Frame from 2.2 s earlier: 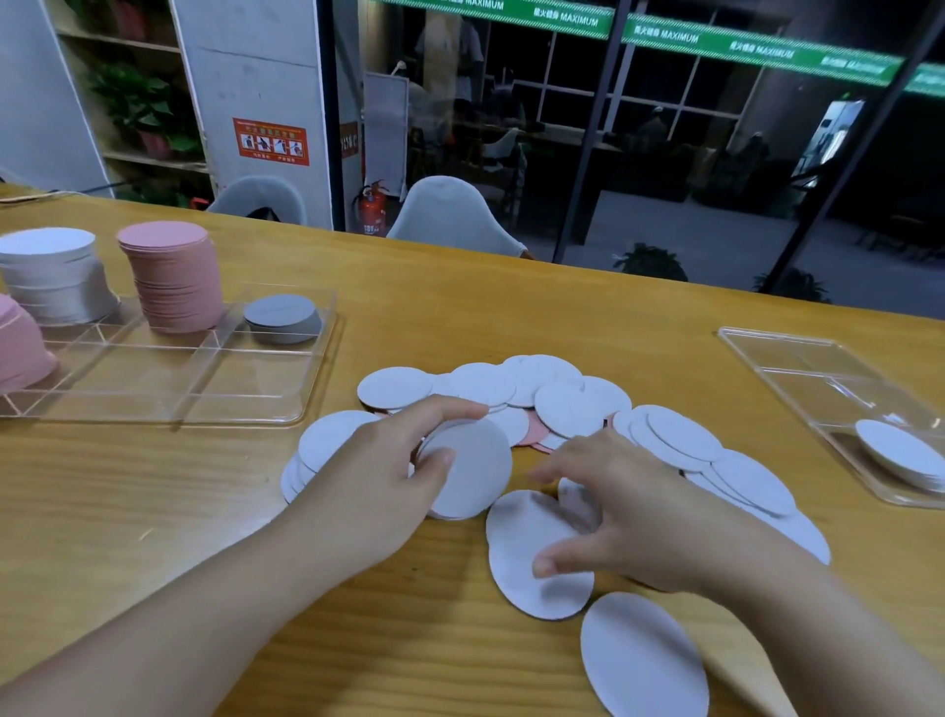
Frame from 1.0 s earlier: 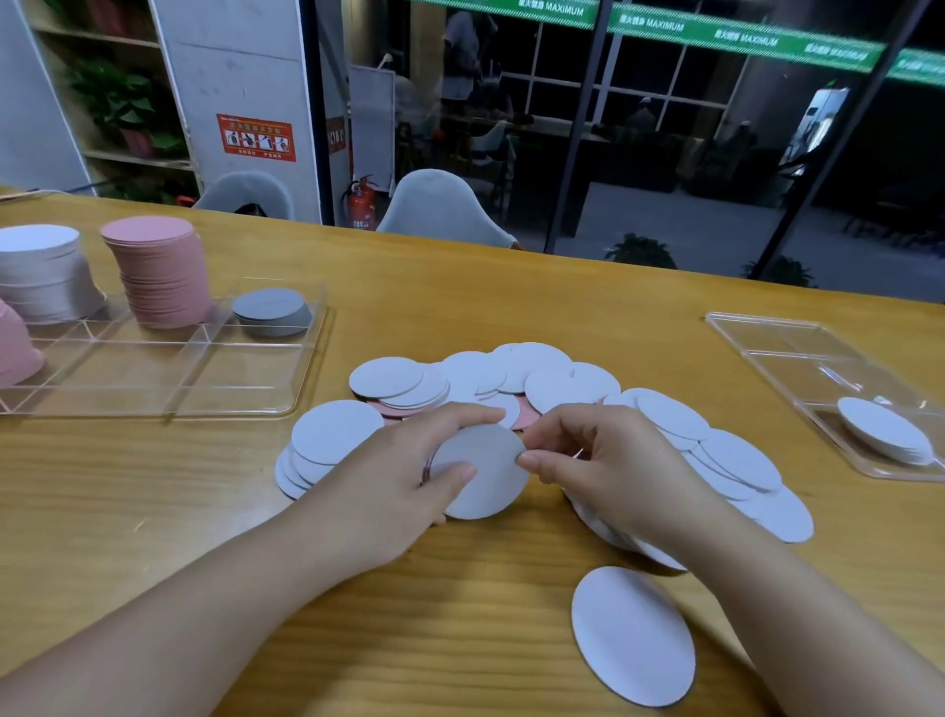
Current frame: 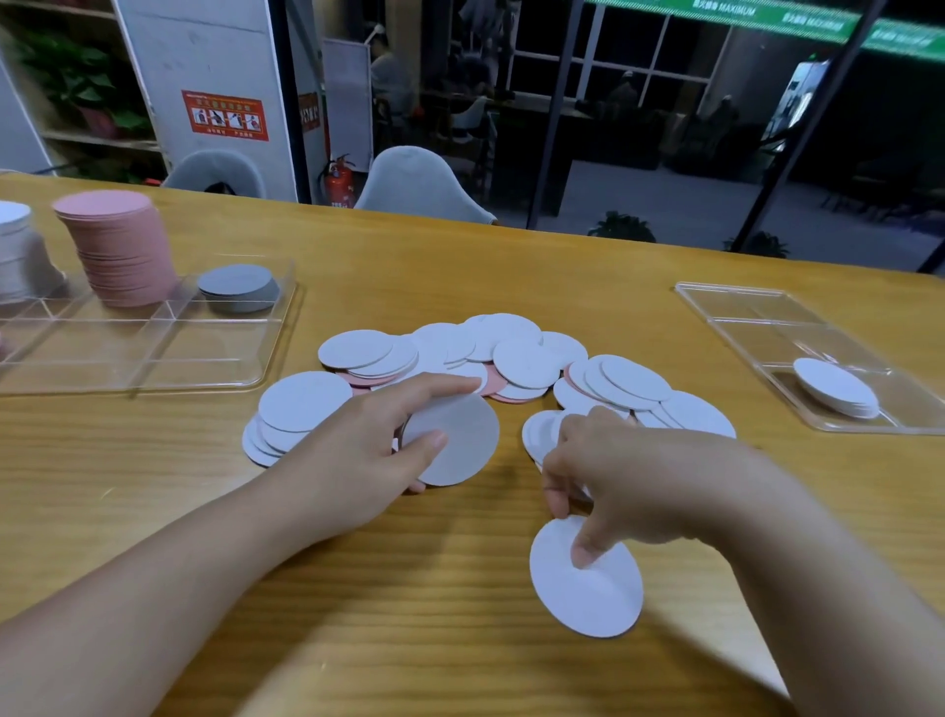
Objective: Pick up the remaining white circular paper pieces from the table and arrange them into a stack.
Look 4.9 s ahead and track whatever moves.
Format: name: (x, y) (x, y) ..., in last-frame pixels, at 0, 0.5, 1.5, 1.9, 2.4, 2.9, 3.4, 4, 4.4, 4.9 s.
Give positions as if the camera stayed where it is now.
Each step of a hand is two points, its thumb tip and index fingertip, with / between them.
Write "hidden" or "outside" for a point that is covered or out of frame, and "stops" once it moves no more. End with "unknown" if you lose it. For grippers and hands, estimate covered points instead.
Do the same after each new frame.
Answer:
stack of white paper circles: (452, 438) (450, 443) (473, 445) (473, 474) (481, 420) (491, 439) (466, 447) (487, 444) (478, 439) (467, 445)
white paper circle: (586, 577) (476, 438) hidden hidden hidden hidden hidden hidden hidden hidden
few white paper circles: hidden (614, 487) (625, 440) (527, 442) (507, 417) hidden hidden hidden hidden hidden
few white paper circles: hidden hidden hidden hidden (590, 449) (598, 455) (529, 437) (499, 444) hidden hidden
few white paper circles: hidden hidden hidden hidden hidden hidden hidden (577, 443) (601, 462) (511, 453)
left hand: (449, 432)/(491, 383) (477, 434)/(500, 382) (469, 435)/(510, 382) (497, 415)/(522, 379) (476, 416)/(515, 357) (468, 427)/(525, 369) (456, 425)/(508, 391) (480, 433)/(515, 389) (468, 424)/(501, 390) (475, 430)/(508, 391)
right hand: (560, 554)/(551, 517) (499, 409)/(512, 418) (595, 479)/(591, 380) (495, 495)/(492, 371) (558, 456)/(561, 356) (575, 497)/(584, 401) (501, 497)/(523, 388) (522, 474)/(538, 362) (569, 499)/(574, 400) (472, 489)/(502, 398)

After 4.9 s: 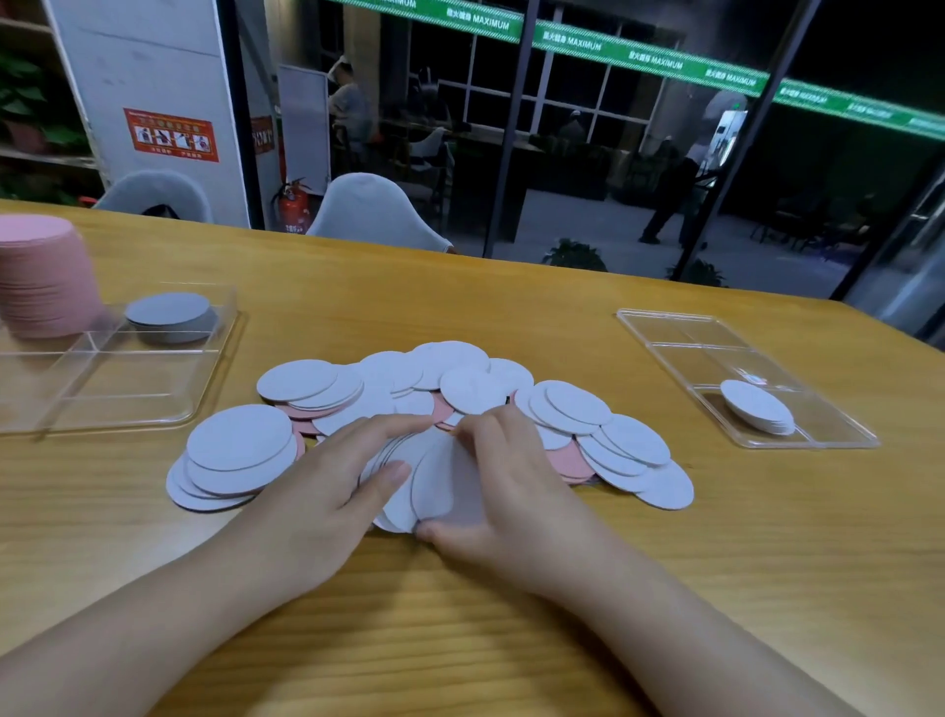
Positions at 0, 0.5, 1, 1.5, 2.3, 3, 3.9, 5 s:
stack of white paper circles: (405, 479) (431, 483) (429, 483) (429, 482) (411, 471) (425, 466) stops
white paper circle: (577, 402) (577, 402) (570, 400) (575, 385) (417, 469) hidden hidden hidden
left hand: (413, 463)/(446, 422) (424, 475)/(460, 430) (416, 482)/(454, 422) (421, 479)/(457, 418) (423, 484)/(444, 404) (414, 475)/(440, 398) (410, 468)/(453, 401) (422, 482)/(446, 400)
right hand: (412, 523)/(444, 429) (527, 424)/(546, 372) (559, 415)/(568, 404) (604, 399)/(591, 396) (450, 454)/(432, 417) (523, 411)/(518, 386) (564, 385)/(556, 384) (517, 432)/(524, 424)

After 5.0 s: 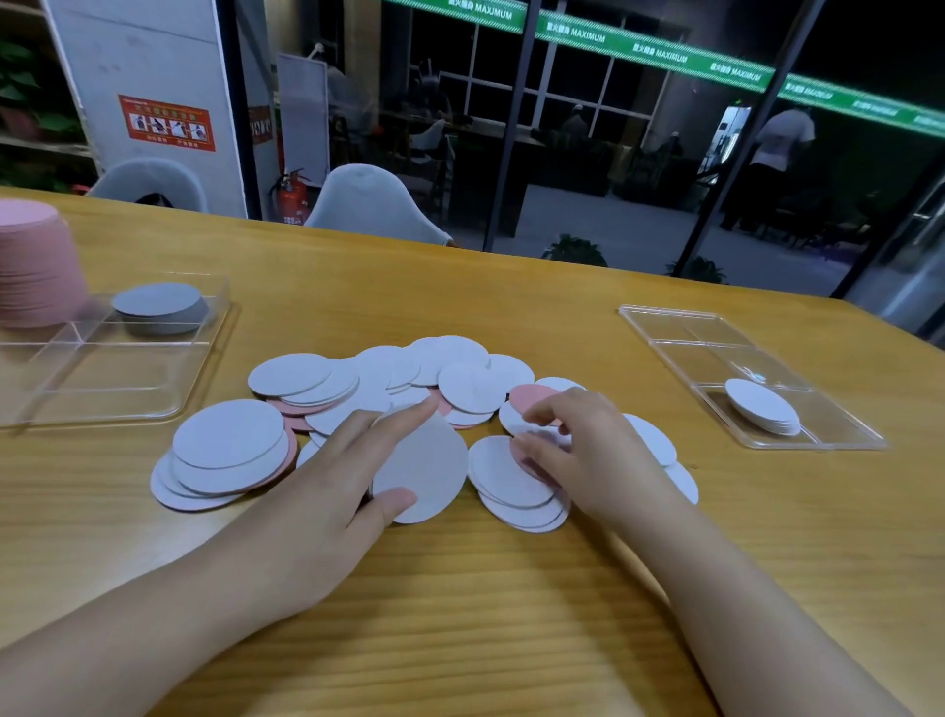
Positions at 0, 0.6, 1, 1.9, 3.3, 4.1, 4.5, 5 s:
stack of white paper circles: (419, 467) (419, 471) (415, 467) (417, 474) (418, 469) (407, 464) (391, 453) (423, 461)
white paper circle: (527, 423) (536, 412) (530, 422) (420, 476) hidden hidden hidden hidden
few white paper circles: (517, 483) (517, 483) (517, 483) (513, 483) (506, 483) (507, 440) (453, 472) (423, 468)
left hand: (418, 483)/(444, 399) (421, 484)/(446, 405) (421, 489)/(445, 406) (418, 494)/(443, 400) (408, 466)/(440, 398) (393, 470)/(438, 404) (400, 469)/(436, 395) (422, 498)/(436, 387)
right hand: (518, 431)/(525, 423) (551, 402)/(556, 419) (567, 395)/(561, 414) (494, 504)/(483, 427) (488, 509)/(477, 409) (501, 419)/(527, 455) (470, 444)/(482, 453) (457, 433)/(457, 371)

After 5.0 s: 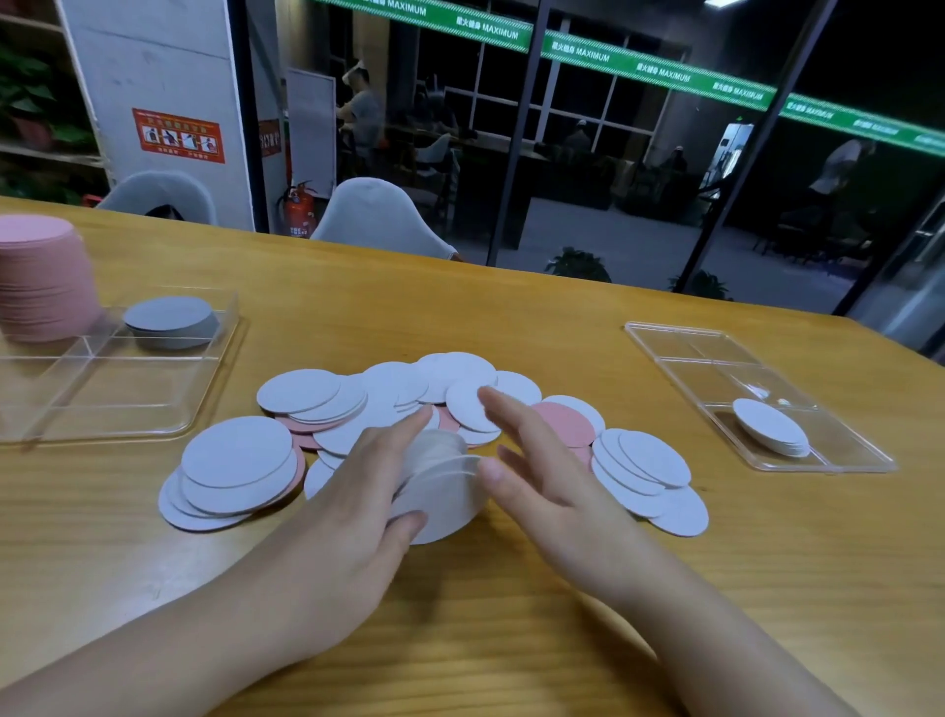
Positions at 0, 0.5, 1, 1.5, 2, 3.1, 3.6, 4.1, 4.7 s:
stack of white paper circles: (436, 485) (455, 486) (461, 492) (491, 462) (491, 475) (494, 465) (490, 464) (492, 468) (484, 471)
few white paper circles: (641, 467) (641, 467) (639, 470) (642, 474) (655, 484) (627, 482) (635, 485) (610, 482) (536, 506)
left hand: (433, 522)/(450, 411) (419, 494)/(450, 391) (448, 501)/(494, 440) (467, 462)/(522, 408) (468, 474)/(519, 414) (489, 446)/(536, 409) (482, 449)/(523, 417) (495, 453)/(529, 422) (507, 470)/(537, 424)
right hand: (469, 457)/(468, 392) (509, 442)/(487, 418) (623, 476)/(642, 422) (619, 469)/(641, 419) (636, 467)/(657, 418) (568, 469)/(570, 395) (606, 514)/(611, 426) (563, 520)/(572, 414) (513, 538)/(520, 407)

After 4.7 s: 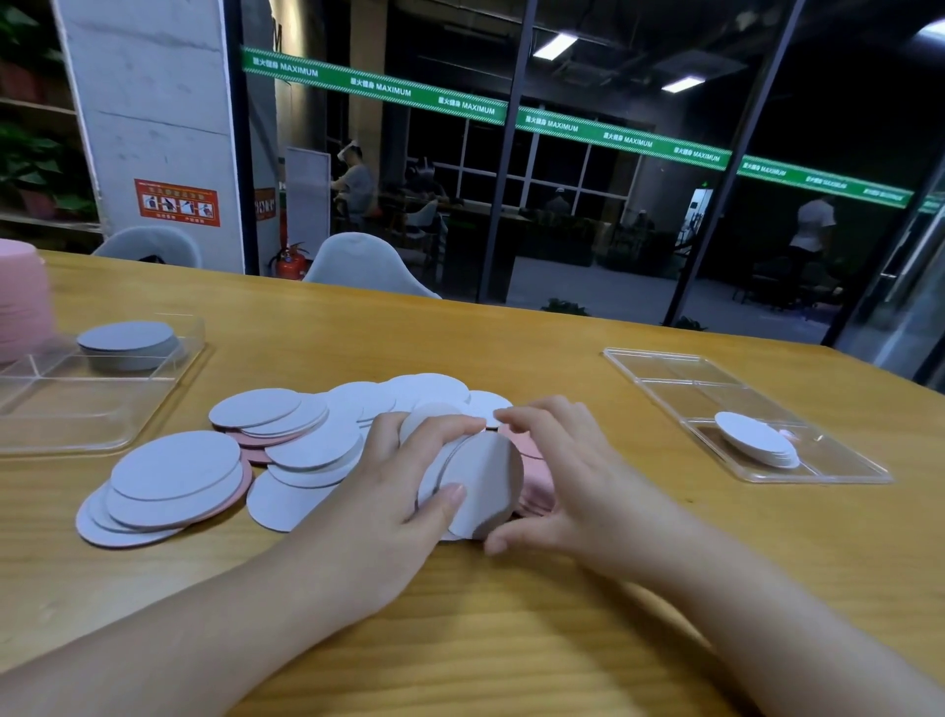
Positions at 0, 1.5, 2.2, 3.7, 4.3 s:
stack of white paper circles: (440, 470) (461, 483) (470, 484) (445, 462) (428, 462)
white paper circle: hidden (543, 506) (481, 490) hidden hidden
white paper circle: (554, 427) (554, 427) (554, 427) (517, 421) (474, 463)
left hand: (467, 472)/(493, 414) (483, 499)/(500, 426) (467, 495)/(492, 424) (443, 451)/(460, 410) (457, 464)/(468, 409)
right hand: (475, 549)/(482, 409) (558, 443)/(567, 468) (576, 415)/(575, 405) (539, 418)/(543, 414) (486, 447)/(511, 443)

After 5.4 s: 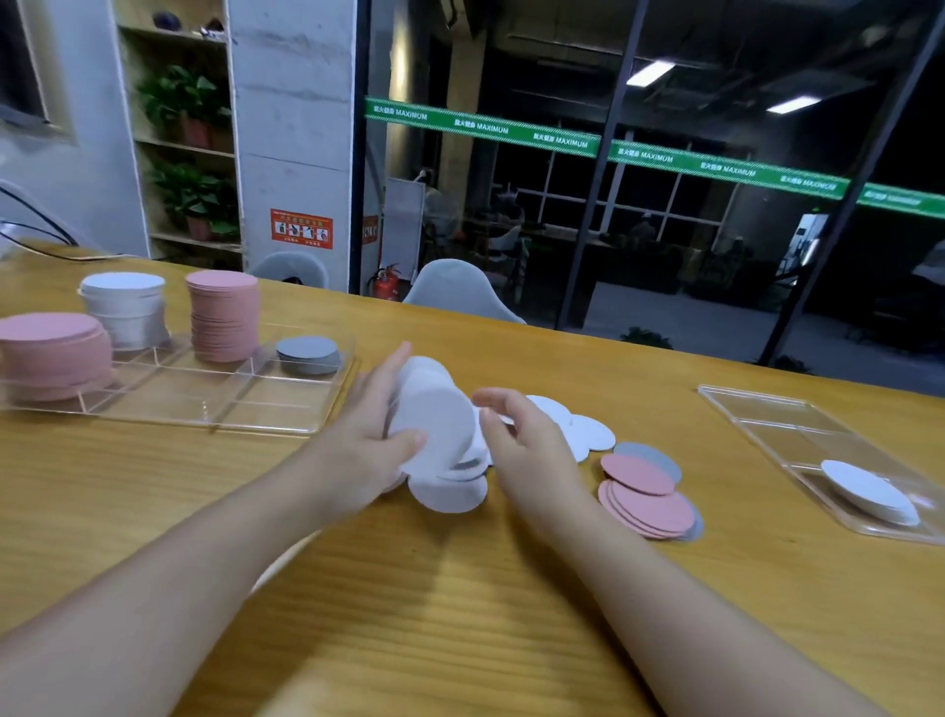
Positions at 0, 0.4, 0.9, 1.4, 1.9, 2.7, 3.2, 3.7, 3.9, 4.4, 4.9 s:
stack of white paper circles: (431, 421) (380, 424) (373, 418) (376, 418) (376, 419) (390, 428) (388, 427) (380, 422) (382, 421) (342, 375) (337, 376)
few white paper circles: (467, 460) (446, 447) (433, 430) (466, 414) (453, 419) (398, 436) hidden hidden hidden hidden hidden
white paper circle: (447, 491) (447, 491) (447, 491) (447, 491) (447, 491) (447, 491) (440, 490) (429, 442) (406, 434) (349, 378) hidden
few white paper circles: (364, 464) (364, 464) (364, 464) (364, 464) (364, 464) (364, 464) (364, 464) (364, 464) (364, 464) (364, 464) (348, 444)
left hand: (430, 427)/(412, 335) (378, 423)/(370, 336) (369, 415)/(357, 345) (373, 415)/(362, 347) (379, 419)/(372, 340) (386, 436)/(376, 345) (382, 433)/(375, 346) (391, 430)/(377, 344) (395, 440)/(379, 346) (337, 378)/(293, 312) (332, 375)/(288, 313)
right hand: (482, 403)/(466, 387) (437, 471)/(460, 438) (451, 438)/(449, 436) (501, 425)/(460, 392) (497, 416)/(465, 398) (434, 455)/(445, 434) (430, 517)/(459, 470) (445, 439)/(472, 437) (440, 427)/(449, 433) (367, 459)/(375, 437) (340, 460)/(373, 467)

